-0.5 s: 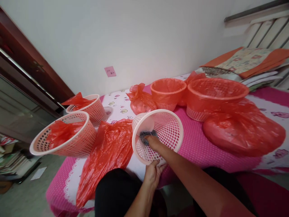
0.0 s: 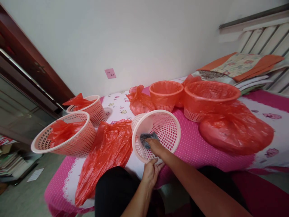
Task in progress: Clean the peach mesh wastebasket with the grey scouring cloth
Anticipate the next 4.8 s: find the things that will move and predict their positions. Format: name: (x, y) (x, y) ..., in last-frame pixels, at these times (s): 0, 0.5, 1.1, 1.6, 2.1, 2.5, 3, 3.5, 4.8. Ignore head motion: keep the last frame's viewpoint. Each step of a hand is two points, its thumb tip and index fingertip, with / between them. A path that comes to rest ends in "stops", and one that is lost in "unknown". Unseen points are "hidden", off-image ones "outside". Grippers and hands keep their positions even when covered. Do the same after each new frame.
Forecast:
grey scouring cloth: (149, 140) (152, 144) (156, 150) (157, 151) (158, 153) (159, 155) (160, 156) (162, 158) (176, 154)
left hand: (158, 159)/(158, 154) (160, 163)/(160, 157) (161, 165)/(158, 154) (162, 164)/(158, 151) (161, 163)/(160, 153) (160, 163)/(159, 153) (159, 162)/(158, 158) (159, 160)/(158, 157) (156, 154)/(156, 153)

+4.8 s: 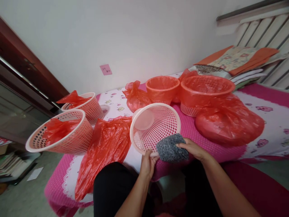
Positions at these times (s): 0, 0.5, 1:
grey scouring cloth: (172, 148) (171, 148) (160, 132)
left hand: (153, 149)/(152, 148) (156, 154)/(156, 150) (156, 154)/(155, 149)
right hand: (175, 145)/(173, 144) (173, 144)/(170, 143) (162, 131)/(160, 127)

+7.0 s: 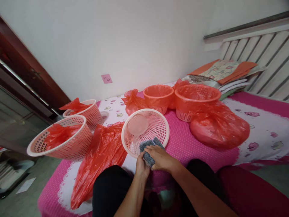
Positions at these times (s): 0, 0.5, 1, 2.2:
grey scouring cloth: (151, 149) (150, 149) (151, 148) (159, 147)
right hand: (153, 169)/(142, 150) (157, 158)/(144, 149) (157, 156)/(148, 156) (159, 147)/(157, 145)

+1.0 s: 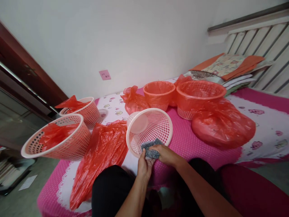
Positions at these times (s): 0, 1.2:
grey scouring cloth: (152, 148) (159, 147)
right hand: (158, 156)/(148, 156) (160, 147)/(158, 145)

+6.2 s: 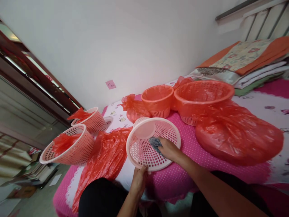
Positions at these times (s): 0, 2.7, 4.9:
grey scouring cloth: (155, 144) (152, 157) hidden
left hand: (149, 164)/(147, 162) (151, 168)/(150, 159) (154, 171)/(150, 169)
right hand: (160, 148)/(155, 144) (154, 165)/(152, 167) unknown

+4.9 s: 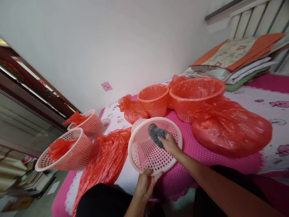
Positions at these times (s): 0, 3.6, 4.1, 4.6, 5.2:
peach mesh wastebasket: (154, 145) (150, 142) (154, 141) (155, 144) (158, 150)
grey scouring cloth: hidden (155, 164) (158, 164) (161, 164) (156, 141)
left hand: (154, 170)/(150, 168) (151, 166)/(151, 161) (154, 163)/(154, 161) (153, 163)/(154, 161) (157, 175)/(156, 171)

